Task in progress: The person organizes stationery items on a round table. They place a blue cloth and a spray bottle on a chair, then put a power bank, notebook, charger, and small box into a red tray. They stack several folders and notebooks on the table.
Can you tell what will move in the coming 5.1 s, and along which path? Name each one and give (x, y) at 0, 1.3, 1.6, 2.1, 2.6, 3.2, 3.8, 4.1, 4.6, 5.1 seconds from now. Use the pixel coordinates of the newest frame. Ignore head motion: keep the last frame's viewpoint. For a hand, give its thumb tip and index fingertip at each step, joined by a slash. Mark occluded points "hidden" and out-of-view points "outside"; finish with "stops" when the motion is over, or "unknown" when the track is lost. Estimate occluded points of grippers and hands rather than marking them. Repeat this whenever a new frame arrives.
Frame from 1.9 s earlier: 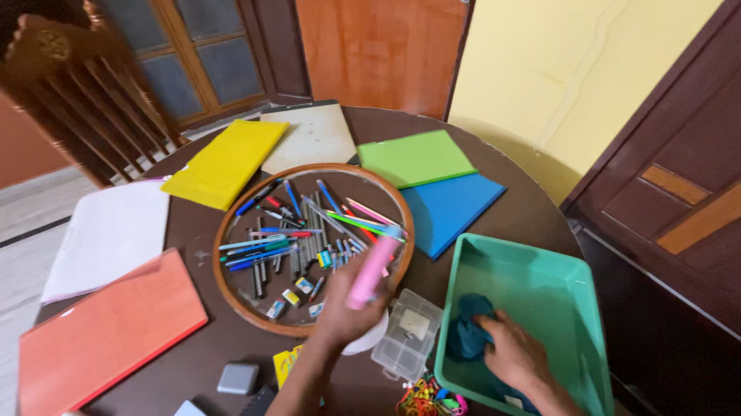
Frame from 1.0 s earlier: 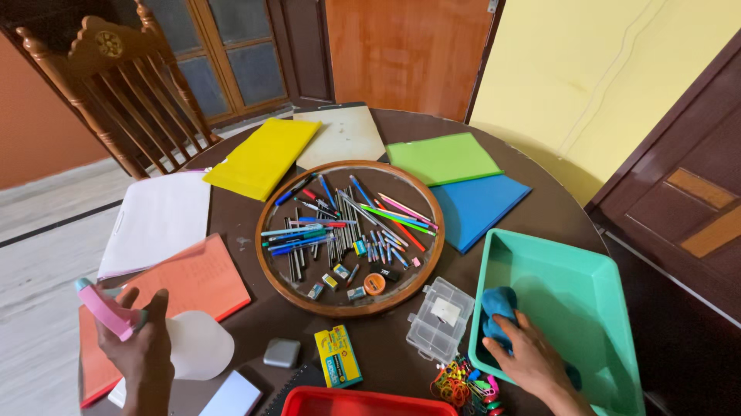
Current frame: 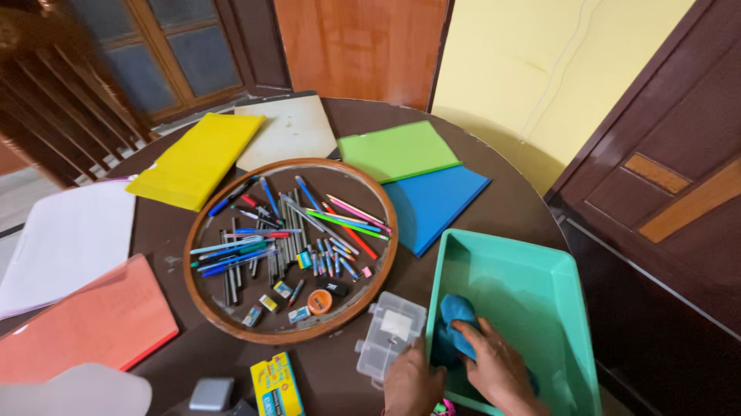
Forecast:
blue cloth: (459, 326) (532, 275) (467, 333) (502, 300) (657, 281) (594, 337) (578, 331) (535, 327) (446, 305) (270, 339)
green plastic tray: (513, 321) (503, 308) (500, 272) (544, 354) (519, 296) (512, 272) (507, 297) (499, 295) (512, 294) (512, 294)
left hand: (440, 368)/(421, 340) (413, 346)/(406, 327) (407, 317)/(395, 303) (455, 350)/(465, 326) (409, 295)/(413, 266) (422, 301)/(411, 281) (445, 325)/(434, 309) (446, 335)/(419, 304) (350, 309)/(335, 278) outside/(120, 383)
right hand: (464, 353)/(455, 318) (546, 297)/(540, 269) (496, 376)/(479, 357) (539, 318)/(515, 302) (668, 292)/(666, 257) (612, 356)/(617, 326) (605, 340)/(597, 309) (559, 329)/(548, 299) (467, 298)/(455, 268) (282, 325)/(273, 297)

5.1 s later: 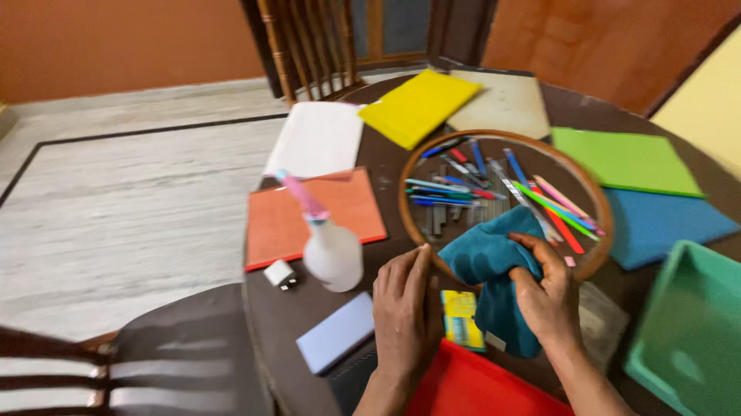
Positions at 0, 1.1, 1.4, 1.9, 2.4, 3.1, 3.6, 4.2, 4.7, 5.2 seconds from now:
spray bottle with pink trigger: (328, 243) (325, 218) (286, 212) (171, 256) (138, 324) (143, 364) (142, 360) (155, 381) stops
blue cloth: (498, 272) (387, 233) (350, 218) (244, 241) (197, 295) (209, 329) (216, 334) (229, 358) stops
left hand: (431, 279)/(426, 246) (318, 230)/(303, 204) (274, 226)/(258, 200) (142, 267)/(115, 243) (108, 329)/(81, 315) (104, 370)/(87, 361) (94, 375)/(76, 362) (58, 384)/(15, 380) (160, 293)/(153, 274) (332, 294)/(336, 264)
right hand: (516, 265)/(513, 238) (346, 228)/(344, 199) (301, 217)/(293, 186) (177, 248)/(157, 218) (130, 308)/(118, 284) (154, 348)/(159, 323) (164, 356)/(169, 329) (139, 334)/(146, 307) (194, 286)/(203, 266) (343, 288)/(347, 269)

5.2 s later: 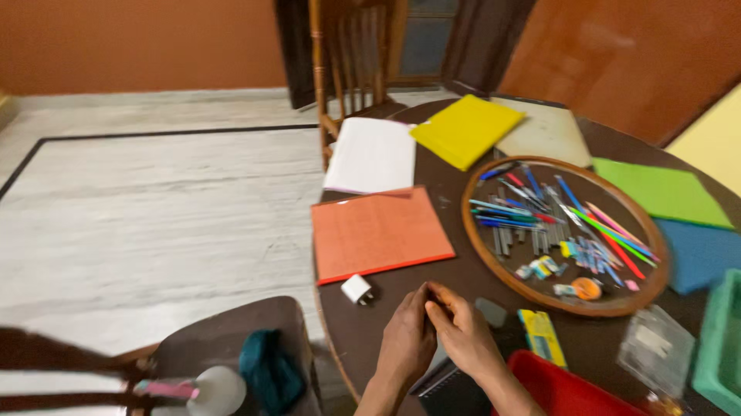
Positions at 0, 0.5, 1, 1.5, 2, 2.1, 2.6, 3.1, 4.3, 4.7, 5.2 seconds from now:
red plastic tray: (562, 391) outside outside (544, 394) (465, 312) (465, 315) (537, 401) outside outside stops
silver-blue power bank: (437, 361) (437, 361) (437, 361) (437, 361) (437, 361) (437, 361) (437, 361) (437, 361) (431, 344) (474, 323) (541, 407)
left hand: (429, 310)/(428, 284) (507, 388)/(494, 356) (495, 395)/(492, 363) (435, 363)/(422, 336) (376, 312)/(357, 295) (375, 312)/(358, 293) (451, 389)/(435, 329) (480, 410)/(466, 360) (430, 374)/(422, 328) (483, 355)/(451, 305) (527, 415)/(496, 350)
right hand: (429, 304)/(426, 287) (523, 379)/(518, 362) (557, 404)/(551, 381) outside/(515, 386) (480, 382)/(463, 374) (477, 388)/(462, 380) outside outside (483, 415)/(487, 391) (483, 350)/(479, 339) (550, 392)/(539, 380)

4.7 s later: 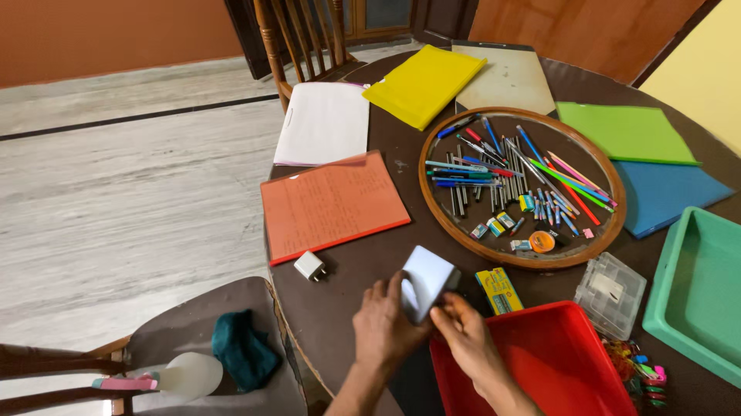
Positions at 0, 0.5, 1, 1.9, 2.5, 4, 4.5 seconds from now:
red plastic tray: (533, 367) (533, 367) (533, 367) (528, 366) (381, 317) (398, 307) (379, 308)
silver-blue power bank: (421, 287) (492, 359) (480, 375) (453, 375) (354, 337) stops
black spiral notebook: (415, 381) (415, 381) (415, 381) (415, 381) (415, 381) (512, 348) (542, 330)
left hand: (432, 317)/(399, 271) (480, 369)/(451, 309) (469, 397)/(453, 335) (416, 355)/(407, 317) (299, 328)/(279, 294) (346, 334)/(311, 297) (487, 298)/(472, 264)
right hand: (437, 311)/(435, 300) (510, 343)/(501, 332) (494, 370)/(494, 361) (460, 375)/(473, 346) (444, 328)/(448, 310) (562, 329)/(568, 311) (587, 266)/(593, 257)

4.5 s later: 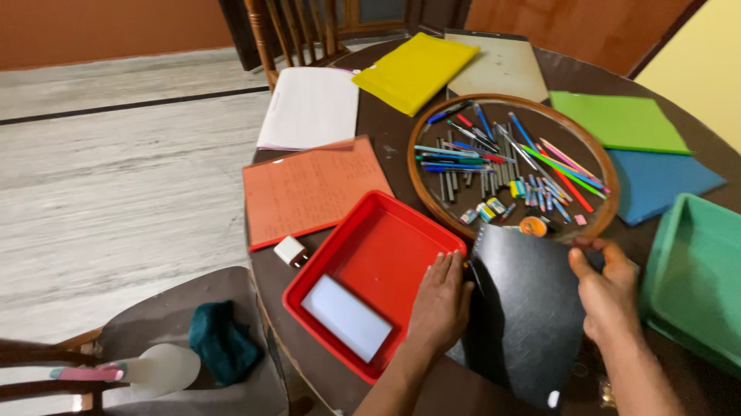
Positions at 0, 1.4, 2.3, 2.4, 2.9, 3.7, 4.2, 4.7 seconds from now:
silver-blue power bank: (346, 318) (344, 335) (351, 303) (354, 297) (337, 294) (339, 291) (337, 284) (333, 296)
black spiral notebook: (523, 312) (409, 270) (356, 291) (342, 279) stops
left hand: (470, 283)/(456, 250) (338, 352)/(358, 301) (354, 294)/(350, 281) (356, 291)/(347, 275) (367, 330)/(330, 270) (365, 313)/(325, 271) (359, 310)/(328, 268) (385, 308)/(354, 260)
right hand: (571, 252)/(577, 243) (448, 270)/(450, 250) (405, 275)/(404, 282) (406, 279)/(404, 287) (381, 291)/(399, 299) (361, 300)/(390, 280) (355, 299)/(379, 269) (462, 279)/(473, 256)

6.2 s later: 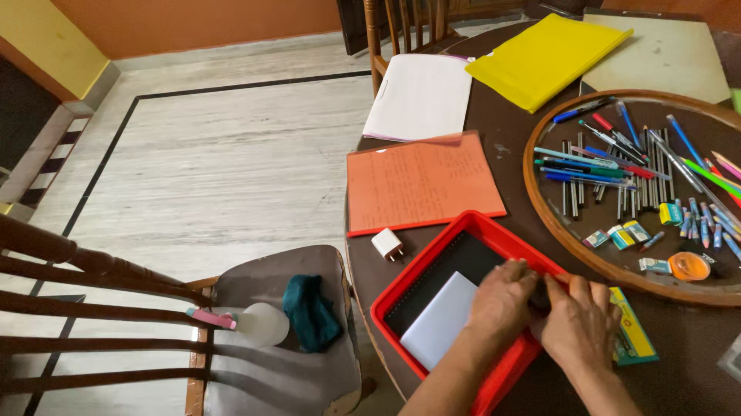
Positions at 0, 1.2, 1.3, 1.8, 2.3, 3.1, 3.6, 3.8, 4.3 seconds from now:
red plastic tray: (469, 314) (469, 314) (469, 314) (469, 314) (469, 319) (492, 338) stops
silver-blue power bank: (443, 320) (443, 320) (443, 320) (443, 320) (443, 320) (479, 370) (465, 334) (464, 332) (456, 338)
white charger: (387, 244) (435, 218) (460, 224) (486, 243) (480, 267) stops
small grey box: (540, 295) (533, 287) (533, 287) (523, 286) (513, 286) (515, 305) (497, 300) (499, 298) (505, 297)
left hand: (531, 302)/(536, 273) (450, 230)/(444, 208) (469, 239)/(468, 215) (474, 253)/(478, 226) (416, 269)/(421, 250) (493, 375)/(458, 286) (478, 363)/(440, 288) (481, 354)/(440, 294) (496, 337)/(468, 279)
right hand: (541, 319)/(549, 279) (452, 251)/(464, 217) (474, 255)/(488, 222) (498, 276)/(503, 249) (517, 289)/(519, 271) (525, 321)/(514, 286) (505, 318)/(492, 285) (498, 315)/(499, 279) (507, 316)/(516, 289)

